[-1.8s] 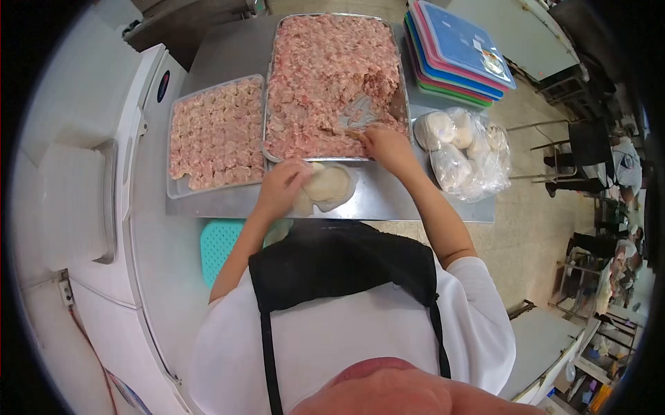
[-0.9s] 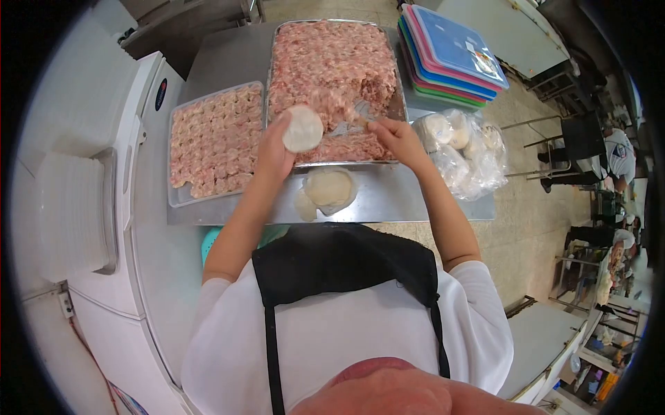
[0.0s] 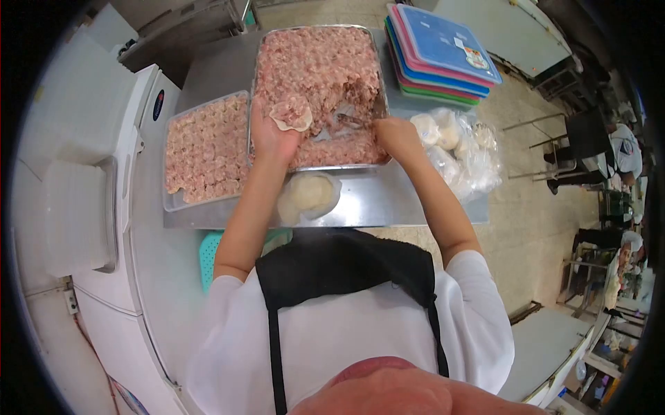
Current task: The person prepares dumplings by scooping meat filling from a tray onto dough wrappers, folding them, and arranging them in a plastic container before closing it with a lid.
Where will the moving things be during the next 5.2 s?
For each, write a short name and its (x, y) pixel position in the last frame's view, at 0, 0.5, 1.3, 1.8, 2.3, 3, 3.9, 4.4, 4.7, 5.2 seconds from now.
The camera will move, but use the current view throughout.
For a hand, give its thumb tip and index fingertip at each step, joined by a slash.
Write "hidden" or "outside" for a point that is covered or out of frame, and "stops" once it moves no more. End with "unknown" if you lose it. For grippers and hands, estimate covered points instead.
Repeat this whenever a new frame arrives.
long narrow filling spatula: (366, 123) (329, 116) (333, 106) (345, 105) (365, 107) (301, 132) (280, 159) (284, 166) (284, 157) (330, 135)
round dumpling wrapper: (291, 114) (297, 112) (259, 107) (295, 110) (291, 113) (267, 125) (177, 190) stops
left hand: (254, 97)/(283, 88) (266, 84)/(296, 82) (279, 111)/(265, 63) (309, 122)/(309, 107) (316, 124)/(306, 90) (289, 138)/(280, 111) (182, 192)/(168, 175) (181, 190)/(169, 173) (176, 194)/(170, 176) (166, 196)/(159, 180)
right hand: (382, 130)/(377, 130) (361, 128)/(357, 117) (354, 113)/(350, 106) (362, 120)/(359, 108) (388, 120)/(381, 112) (343, 147)/(343, 132) (287, 175)/(288, 167) (288, 182)/(291, 175) (290, 172)/(291, 163) (341, 147)/(340, 140)

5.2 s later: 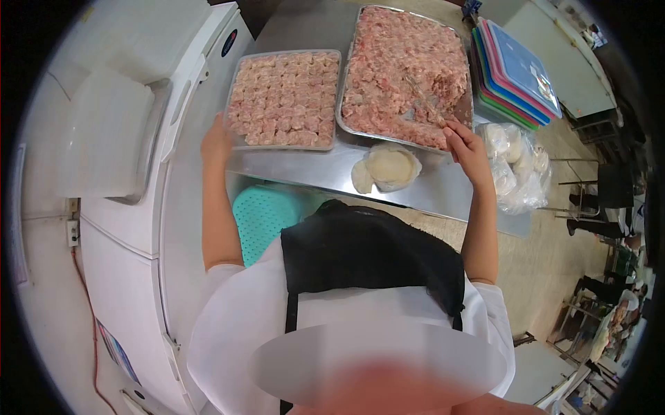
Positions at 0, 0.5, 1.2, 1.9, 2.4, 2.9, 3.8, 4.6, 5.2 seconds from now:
long narrow filling spatula: (436, 116) (468, 106) (450, 120) (436, 117) (428, 118) (421, 135) (434, 100) (458, 108) (469, 101)
round dumpling wrapper: hidden hidden (403, 164) (390, 152) (382, 144) (396, 130) (399, 84) (427, 94) (418, 97)
left hand: (228, 131)/(224, 112) (339, 129)/(340, 120) (400, 170)/(398, 158) (391, 147)/(386, 144) (386, 141)/(387, 140) (392, 122)/(392, 123) (365, 53)/(397, 63) (441, 115)/(443, 95) (437, 111)/(431, 84)
right hand: (447, 130)/(442, 124) (475, 110)/(477, 113) (463, 121)/(464, 122) (448, 121)/(452, 125) (438, 123)/(443, 128) (428, 138)/(427, 141) (458, 117)/(459, 113) (475, 127)/(468, 117) (484, 120)/(479, 113)

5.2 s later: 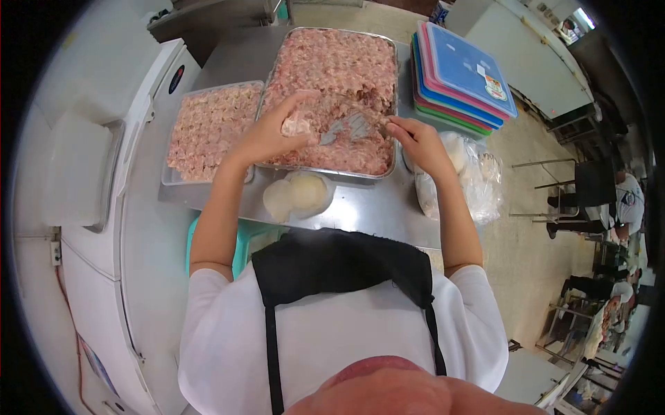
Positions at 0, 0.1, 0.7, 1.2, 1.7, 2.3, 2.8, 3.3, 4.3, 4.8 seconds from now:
long narrow filling spatula: (372, 115) (355, 130) (317, 137) (225, 157) (230, 163) (277, 162) (315, 145) (327, 129) (370, 135) (370, 137)
round dumpling wrapper: (296, 126) (303, 126) (265, 135) (200, 153) (155, 163) (172, 169) (171, 166) (175, 164) hidden hidden
torn dough wrapper scraps: (277, 200) (277, 200) (277, 200) (277, 200) (277, 200) (277, 200) (277, 200) (277, 200) (280, 207) (295, 202)
left hand: (315, 137)/(313, 107) (319, 143)/(323, 114) (283, 152)/(286, 129) (210, 172)/(210, 148) (159, 176)/(158, 160) (175, 177)/(171, 155) (174, 169)/(171, 147) (171, 160)/(160, 147) (281, 204)/(279, 195) (313, 196)/(314, 186)
right hand: (390, 134)/(388, 126) (369, 143)/(367, 131) (341, 157)/(345, 146) (240, 172)/(246, 155) (245, 187)/(256, 175) (290, 183)/(298, 172) (327, 159)/(329, 152) (349, 149)/(350, 140) (383, 139)/(386, 139) (387, 139)/(389, 142)

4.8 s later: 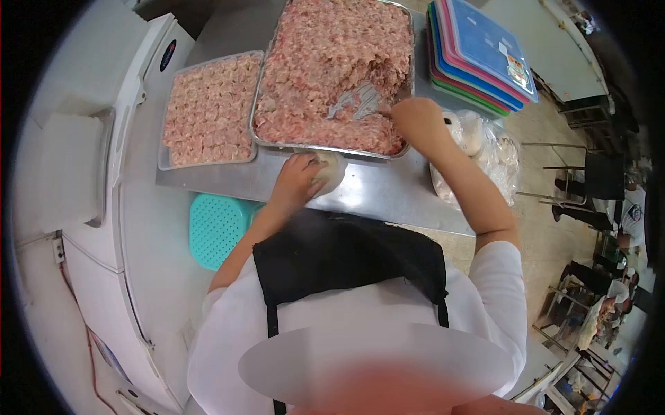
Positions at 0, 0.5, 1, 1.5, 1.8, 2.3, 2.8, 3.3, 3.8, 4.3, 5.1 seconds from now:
long narrow filling spatula: (384, 113) (356, 124) (359, 119) (351, 93) (360, 95) (347, 123) (377, 106) (350, 122) (339, 110) (357, 119) (324, 96)
round dumpling wrapper: (323, 169) (305, 141) (276, 67) (301, 75) (287, 67) (258, 79) (257, 83) (283, 87) (292, 85) (272, 84) (296, 80)
left hand: (321, 176)/(322, 166) (291, 139)/(299, 135) (258, 60)/(264, 54) (283, 62)/(297, 57) (265, 59)/(280, 48) (239, 74)/(247, 62) (240, 80)/(248, 68) (266, 82)/(277, 72) (252, 75)/(284, 65) (260, 76)/(267, 65) (262, 56)/(302, 55)
right hand: (404, 117)/(405, 120) (361, 137)/(370, 136) (379, 128)/(386, 131) (358, 108)/(362, 103) (368, 105)/(373, 110) (365, 128)/(370, 129) (389, 110)/(397, 115) (354, 126)/(362, 136) (362, 127)/(362, 117) (377, 127)/(379, 127) (347, 116)/(351, 108)

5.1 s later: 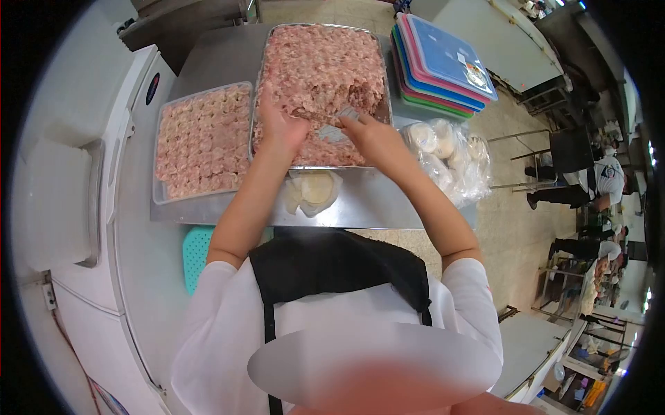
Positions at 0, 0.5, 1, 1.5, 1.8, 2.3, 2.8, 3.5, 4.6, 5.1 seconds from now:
long narrow filling spatula: (324, 118) (350, 115) (363, 107) (358, 96) (351, 107) (329, 109) (359, 108) (281, 143) (306, 171) (310, 163)
round dumpling wrapper: (292, 107) (325, 103) (341, 95) (312, 99) (310, 100) (305, 109) (320, 114) (236, 144) (151, 189) (156, 182)
left hand: (264, 84)/(297, 83) (315, 80)/(331, 81) (351, 107)/(342, 70) (328, 109)/(314, 99) (320, 113)/(300, 89) (314, 120)/(306, 107) (332, 127)/(322, 97) (258, 157)/(254, 122) (160, 193)/(153, 179) (162, 184)/(154, 168)
right hand: (347, 135)/(348, 128) (369, 120)/(365, 135) (391, 119)/(383, 123) (375, 105)/(372, 93) (370, 111)/(369, 106) (362, 121)/(357, 109) (389, 124)/(382, 116) (309, 164)/(310, 149) (304, 198)/(306, 188) (310, 197)/(312, 187)

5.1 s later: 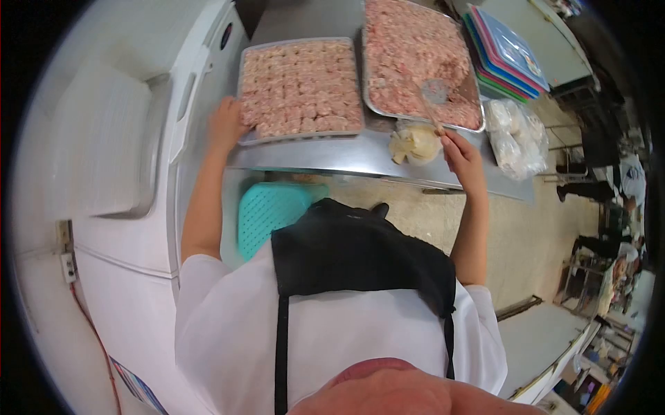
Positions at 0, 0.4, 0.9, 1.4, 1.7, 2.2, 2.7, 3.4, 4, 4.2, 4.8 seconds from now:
long narrow filling spatula: (431, 114) (469, 98) (470, 95) (466, 89) (459, 100) (472, 99) stops
round dumpling wrapper: (247, 117) (249, 115) (297, 104) hidden hidden hidden hidden hidden hidden hidden hidden
torn dough wrapper scraps: (400, 146) (400, 146) hidden hidden hidden hidden (385, 147) (428, 150) (437, 145) (431, 146) (433, 138)
left hand: (245, 124)/(239, 106) (242, 122)/(239, 105) (441, 152)/(444, 141) (437, 147)/(436, 140) (428, 156)/(429, 137) (409, 165)/(415, 134) (384, 146)/(387, 133) (404, 152)/(406, 133) (440, 151)/(445, 132) (418, 144)/(422, 129) (407, 117)/(400, 116)
right hand: (444, 140)/(438, 134) (484, 114)/(484, 112) (482, 105)/(482, 106) (482, 95)/(482, 97) (469, 104)/(470, 105) (448, 161)/(452, 160) (427, 159)/(428, 148) (431, 158)/(434, 145) (439, 138)/(433, 133) (437, 142)/(435, 136) (439, 128)/(434, 123)

